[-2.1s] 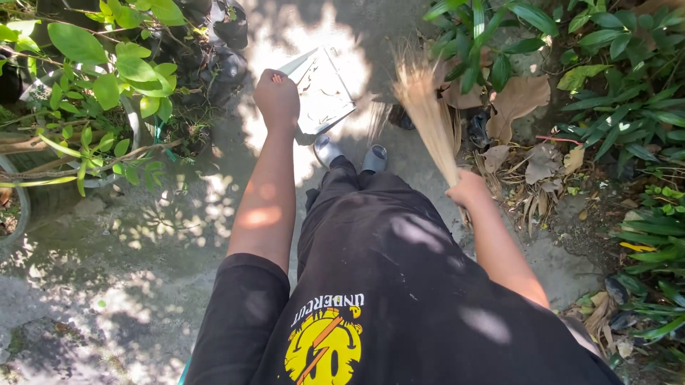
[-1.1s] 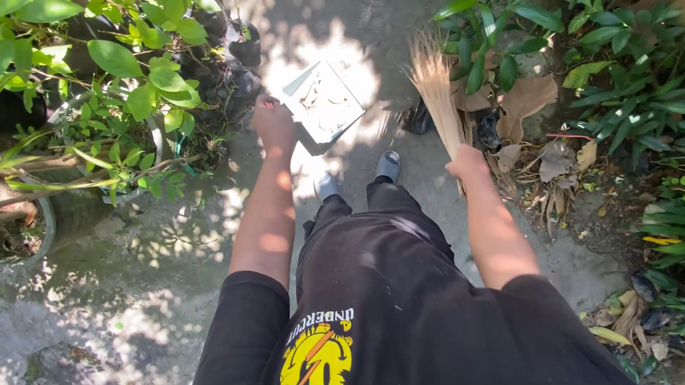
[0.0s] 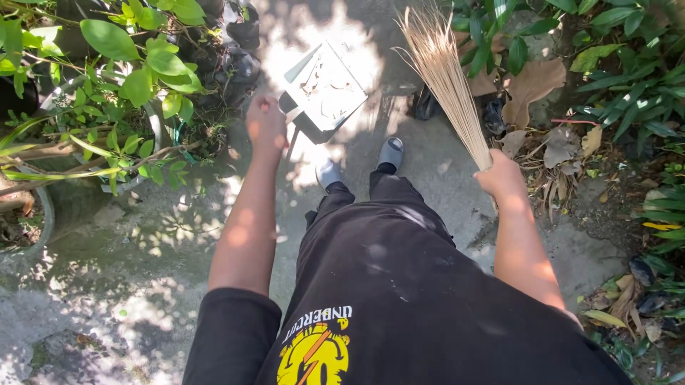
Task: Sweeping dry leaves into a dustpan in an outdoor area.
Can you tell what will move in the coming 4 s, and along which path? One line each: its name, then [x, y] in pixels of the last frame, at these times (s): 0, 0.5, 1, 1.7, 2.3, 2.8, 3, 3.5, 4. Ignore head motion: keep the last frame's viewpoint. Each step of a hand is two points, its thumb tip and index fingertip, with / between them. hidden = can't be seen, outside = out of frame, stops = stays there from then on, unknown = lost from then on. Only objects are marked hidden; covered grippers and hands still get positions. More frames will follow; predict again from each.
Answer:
stick broom: [455, 96] [406, 125] [391, 103] [390, 147] [368, 113] [392, 110] [381, 146] [463, 159] [475, 172]
light blue dustpan with orange handle: [325, 90] [297, 108] [301, 109] [305, 123] [277, 128] [272, 129] [270, 129] [295, 134] [345, 143]
crumpled black plastic bag: [425, 104] [425, 104] [425, 104] [425, 104] [425, 104] [425, 104] [425, 104] [425, 104] [360, 111]
left hand: [273, 105]/[276, 102] [240, 114]/[243, 111] [258, 93]/[263, 91] [269, 94]/[274, 92] [210, 148]/[214, 143] [216, 130]/[223, 126] [218, 133]/[222, 129] [247, 143]/[248, 135] [282, 175]/[282, 166]
right hand: [475, 175]/[486, 154] [451, 153]/[440, 139] [436, 168]/[432, 150] [436, 192]/[428, 165] [414, 157]/[409, 141] [434, 176]/[437, 152] [433, 197]/[426, 169] [464, 229]/[471, 214] [486, 242]/[493, 225]

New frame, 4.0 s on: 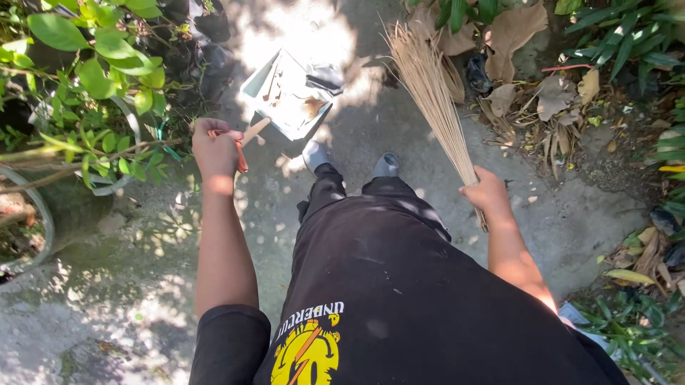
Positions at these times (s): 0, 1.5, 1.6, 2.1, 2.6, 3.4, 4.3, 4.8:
stick broom: [441, 118] [386, 114] [403, 119] [395, 155] [395, 171] [374, 180] [401, 142] [432, 149]
light blue dustpan with orange handle: [289, 96] [299, 148] [299, 151] [308, 156] [293, 154] [256, 158] [254, 161] [292, 153]
crumpled black plastic bag: [324, 79] [314, 130] [320, 132] [317, 143] [310, 144] [277, 154] [279, 152] [299, 146]
left hand: [228, 136]/[226, 127] [253, 180]/[249, 174] [251, 179]/[247, 173] [273, 151]/[266, 144] [281, 183]/[274, 177] [212, 163]/[215, 165] [200, 176]/[202, 177] [229, 190]/[229, 187]
right hand: [461, 190]/[468, 171] [452, 137]/[435, 123] [480, 156]/[464, 125] [464, 207]/[458, 178] [450, 226]/[454, 201] [435, 241]/[435, 213] [444, 227]/[456, 196] [455, 216]/[462, 201]

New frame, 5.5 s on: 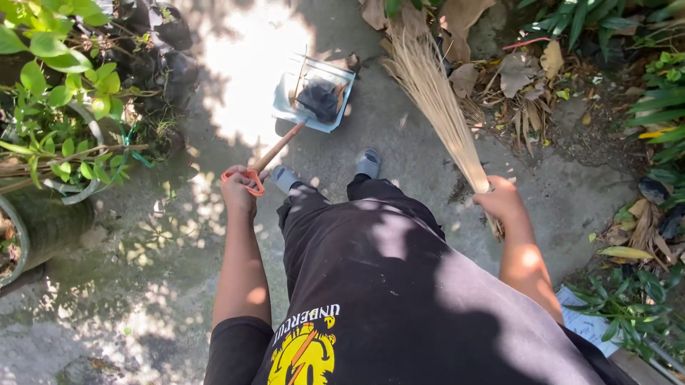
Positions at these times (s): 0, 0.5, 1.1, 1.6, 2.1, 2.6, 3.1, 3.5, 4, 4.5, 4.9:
stick broom: [444, 120] [443, 140] [411, 130] [415, 151] [442, 168] [547, 208] [596, 288] [627, 307] outside outside outside
light blue dustpan with orange handle: [315, 94] [327, 89] [288, 81] [286, 100] [309, 105] [465, 138] [638, 213] outside outside outside outside
crumpled black plastic bag: [319, 99] [331, 98] [295, 89] [291, 108] [314, 113] [465, 149] [630, 223] outside outside outside outside
left hand: [246, 179]/[242, 167] [252, 202]/[249, 188] [245, 229]/[240, 217] [264, 238]/[260, 220] [264, 224]/[264, 204] [356, 221]/[358, 205] [493, 236]/[499, 223] [602, 235]/[611, 226] outside outside outside
right hand: [476, 198]/[484, 180] [470, 217]/[473, 201] [446, 211]/[452, 189] [451, 227]/[458, 210] [460, 248]/[466, 235] [529, 304]/[538, 290] [551, 339]/[551, 337] [587, 350]/[582, 345] [669, 365]/[663, 361] outside outside

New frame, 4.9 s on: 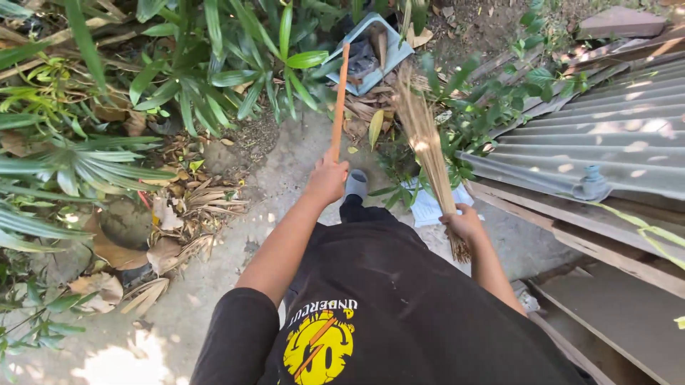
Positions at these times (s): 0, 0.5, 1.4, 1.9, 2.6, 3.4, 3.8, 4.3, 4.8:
stick broom: [428, 155] [431, 150] [440, 150] [441, 146] [441, 147] [393, 159] [321, 232] [227, 279] [155, 276]
light blue dustpan with orange handle: [366, 56] [362, 54] [378, 41] [363, 32] [363, 10] [299, 121] [229, 244] [154, 347] [139, 364]
left hand: [342, 177]/[345, 172] [339, 167]/[337, 172] [314, 179]/[305, 180] [305, 181]/[294, 183] [299, 197]/[289, 199] [268, 291]/[266, 295] [248, 380]/[251, 383] outside outside
right hand: [442, 218]/[448, 208] [447, 215]/[454, 204] [453, 212]/[457, 205] [451, 211]/[454, 207] [454, 202]/[452, 202] [408, 214]/[409, 212] [344, 253]/[346, 257] [259, 279]/[266, 283] [187, 285]/[192, 274]

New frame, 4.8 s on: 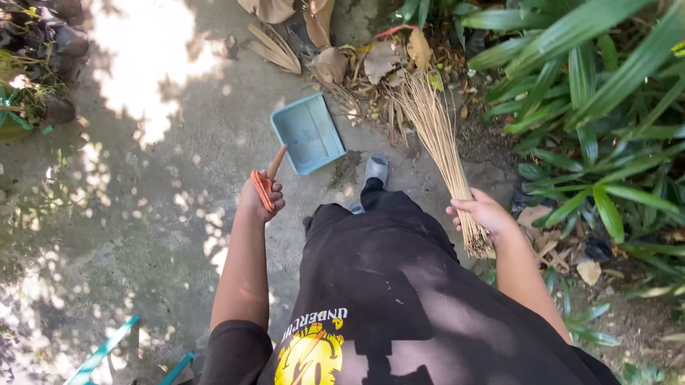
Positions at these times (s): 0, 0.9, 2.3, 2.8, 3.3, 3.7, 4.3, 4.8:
stick broom: [444, 155] [359, 134] [354, 181] [271, 121] [244, 107] [240, 105] [237, 113] [304, 150]
light blue dustpan with orange handle: [307, 134] [224, 137] [238, 143] [232, 127] [241, 124] [240, 124] [238, 131] [256, 132]
left hand: [263, 170]/[272, 180] [228, 173]/[215, 171] [243, 181]/[236, 175] [229, 169]/[225, 161] [247, 175]/[252, 182] [240, 178]/[251, 180] [238, 178]/[250, 180] [207, 183]/[215, 178]
right hand: [454, 200]/[452, 193] [359, 186]/[367, 181] [337, 244]/[362, 228] [232, 186]/[273, 176] [207, 184]/[247, 167] [209, 177]/[241, 166] [210, 183]/[247, 167] [291, 229]/[321, 202]

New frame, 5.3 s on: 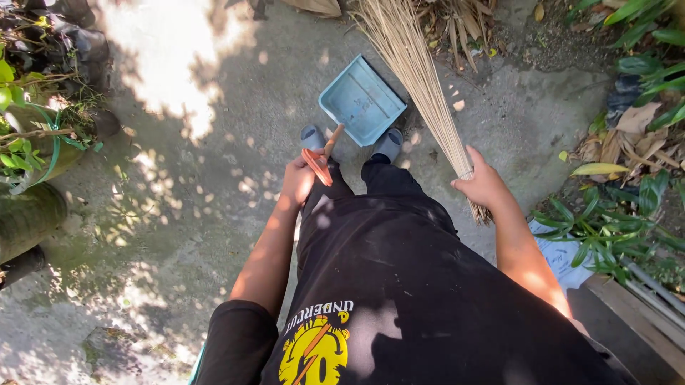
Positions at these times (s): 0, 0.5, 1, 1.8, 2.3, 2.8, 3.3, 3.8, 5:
stick broom: [428, 96] [435, 87] [414, 71] outside outside outside outside outside outside
light blue dustpan with orange handle: [362, 102] [365, 108] [343, 97] [144, 22] outside outside outside outside [92, 14]
left hand: [318, 159]/[323, 152] [326, 145]/[322, 155] [321, 135]/[325, 135] [151, 94]/[164, 95] [81, 22]/[100, 26] [71, 8]/[92, 14] [56, 14]/[79, 20] [68, 35]/[87, 39] [48, 68]/[65, 72]
right hand: [454, 184]/[472, 144] [461, 186]/[481, 145] [440, 175]/[465, 133] [246, 55]/[257, 48] outside [298, 60]/[308, 61] outside [283, 67]/[294, 41] [243, 83]/[259, 64]

